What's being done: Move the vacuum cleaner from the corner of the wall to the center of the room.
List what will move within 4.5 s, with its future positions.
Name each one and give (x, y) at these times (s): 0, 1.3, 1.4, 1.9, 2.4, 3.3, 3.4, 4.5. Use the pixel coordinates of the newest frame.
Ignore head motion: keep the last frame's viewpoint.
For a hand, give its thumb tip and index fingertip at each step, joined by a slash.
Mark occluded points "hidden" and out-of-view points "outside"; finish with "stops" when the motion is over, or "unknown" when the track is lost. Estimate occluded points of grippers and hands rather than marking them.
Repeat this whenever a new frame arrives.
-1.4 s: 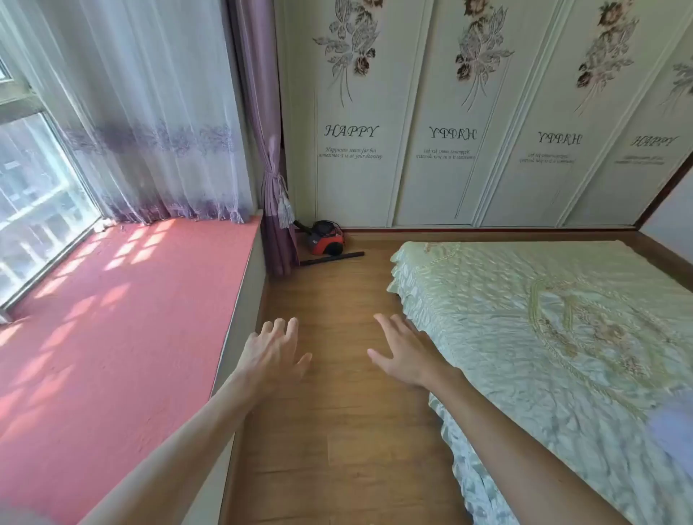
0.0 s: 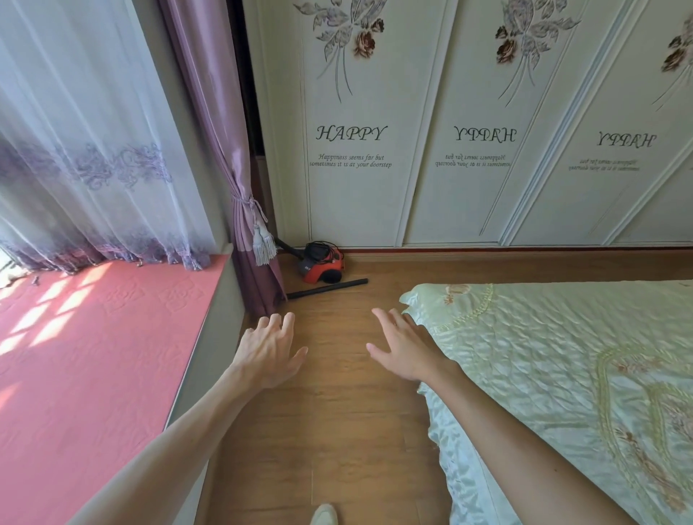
left hand: (309, 344)/(290, 316) (339, 196)/(327, 185) (337, 193)/(324, 182) (318, 179)/(307, 174) (310, 171)/(299, 166) (313, 229)/(304, 232) (314, 239)/(306, 243) (311, 286)/(309, 297)
right hand: (366, 341)/(374, 308) (367, 196)/(368, 185) (363, 193)/(364, 182) (339, 177)/(339, 169) (329, 167)/(329, 163) (324, 221)/(321, 218) (322, 230)/(319, 226) (319, 264)/(315, 245)

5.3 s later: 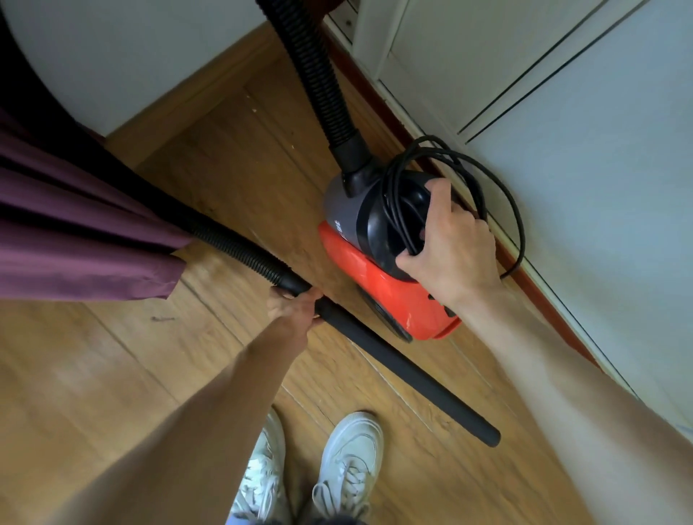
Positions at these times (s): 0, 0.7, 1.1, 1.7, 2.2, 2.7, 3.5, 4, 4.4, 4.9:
red and black vacuum cleaner: (395, 247) (409, 279) (431, 411) outside hidden hidden hidden hidden hidden hidden
black power plug with cord: hidden (478, 345) outside hidden hidden hidden hidden hidden hidden hidden
left hand: (319, 293)/(302, 290) (360, 350)/(332, 328) (359, 476)/(319, 450) unknown
right hand: (402, 245)/(427, 188) (429, 287)/(435, 293) (458, 426)/(469, 431) unknown

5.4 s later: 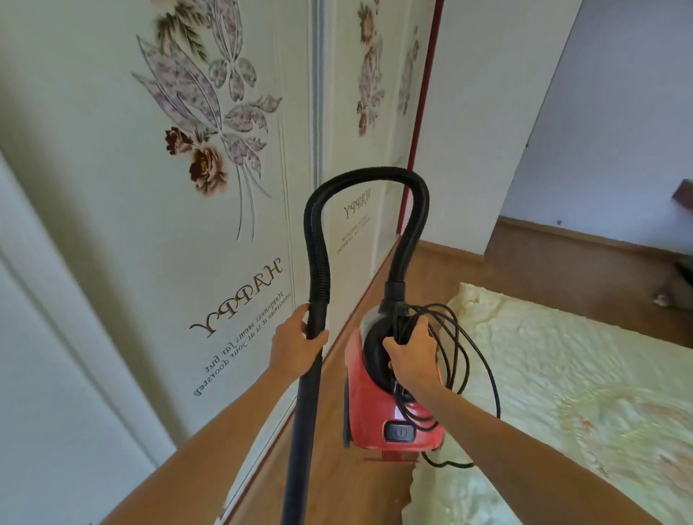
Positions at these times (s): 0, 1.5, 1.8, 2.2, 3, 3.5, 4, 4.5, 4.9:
red and black vacuum cleaner: (390, 384) (449, 269) (451, 248) (461, 228) (490, 204) (488, 194) (499, 186) (530, 189) (555, 188)
left hand: (328, 329)/(312, 303) (420, 231)/(417, 221) (428, 217)/(426, 209) (439, 202)/(437, 194) (470, 182)/(467, 177) (473, 174)/(470, 169) (488, 166)/(486, 163) (522, 171)/(522, 169) (548, 172)/(549, 169)
right hand: (389, 341)/(404, 326) (455, 248)/(465, 242) (458, 231)/(467, 226) (468, 211)/(476, 207) (493, 192)/(501, 189) (495, 185)/(501, 183) (507, 178)/(513, 176) (538, 182)/(545, 181) (564, 182)/(571, 181)

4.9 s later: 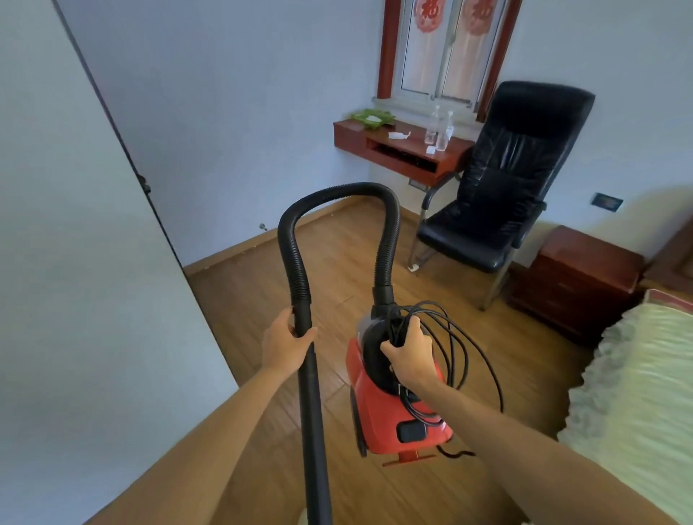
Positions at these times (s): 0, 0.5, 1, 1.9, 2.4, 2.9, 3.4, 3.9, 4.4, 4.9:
red and black vacuum cleaner: (394, 390) (400, 307) (407, 266) (388, 246) (371, 248) (370, 264) (367, 273) (365, 281) stops
left hand: (317, 328)/(306, 313) (345, 251)/(336, 244) (363, 219)/(354, 215) (358, 226)/(349, 225) (348, 235)/(341, 233) (344, 256)/(336, 253) (344, 270)/(336, 267) (340, 281)/(333, 279) (336, 292)/(328, 292) (335, 288)/(325, 290)
right hand: (387, 344)/(399, 331) (396, 265)/(405, 257) (403, 227)/(410, 221) (383, 221)/(385, 215) (368, 227)/(369, 223) (364, 248)/(366, 244) (361, 257)/(362, 253) (359, 263)/(360, 260) stops

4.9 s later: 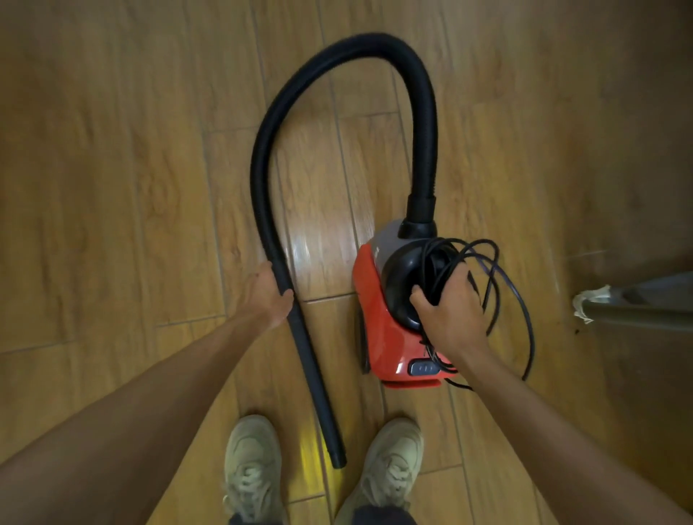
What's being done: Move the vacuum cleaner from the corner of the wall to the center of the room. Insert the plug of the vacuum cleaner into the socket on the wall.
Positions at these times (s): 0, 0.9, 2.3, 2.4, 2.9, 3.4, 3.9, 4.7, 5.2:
black power plug with cord: hidden hidden hidden hidden hidden hidden hidden (430, 215) (543, 159)

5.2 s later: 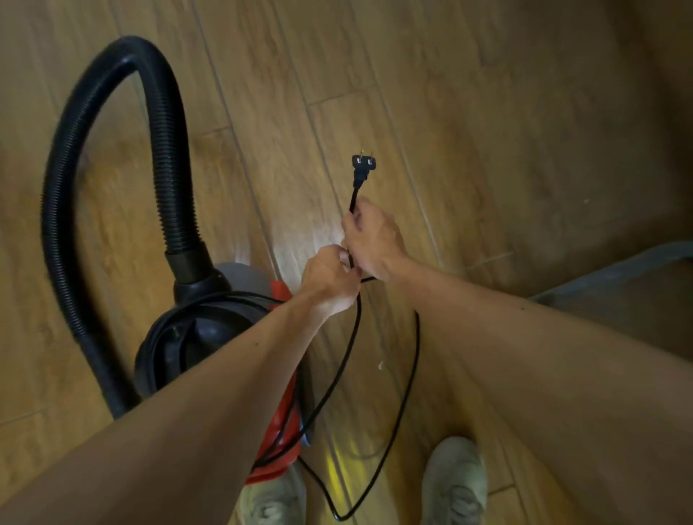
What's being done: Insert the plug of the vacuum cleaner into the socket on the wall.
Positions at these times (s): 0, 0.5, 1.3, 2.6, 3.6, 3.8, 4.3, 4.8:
black power plug with cord: (363, 167) (409, 127) hidden hidden hidden hidden hidden hidden
left hand: (359, 264)/(355, 264) (340, 281)/(349, 278) unknown
right hand: (348, 211)/(350, 225) (355, 186)/(362, 185) unknown

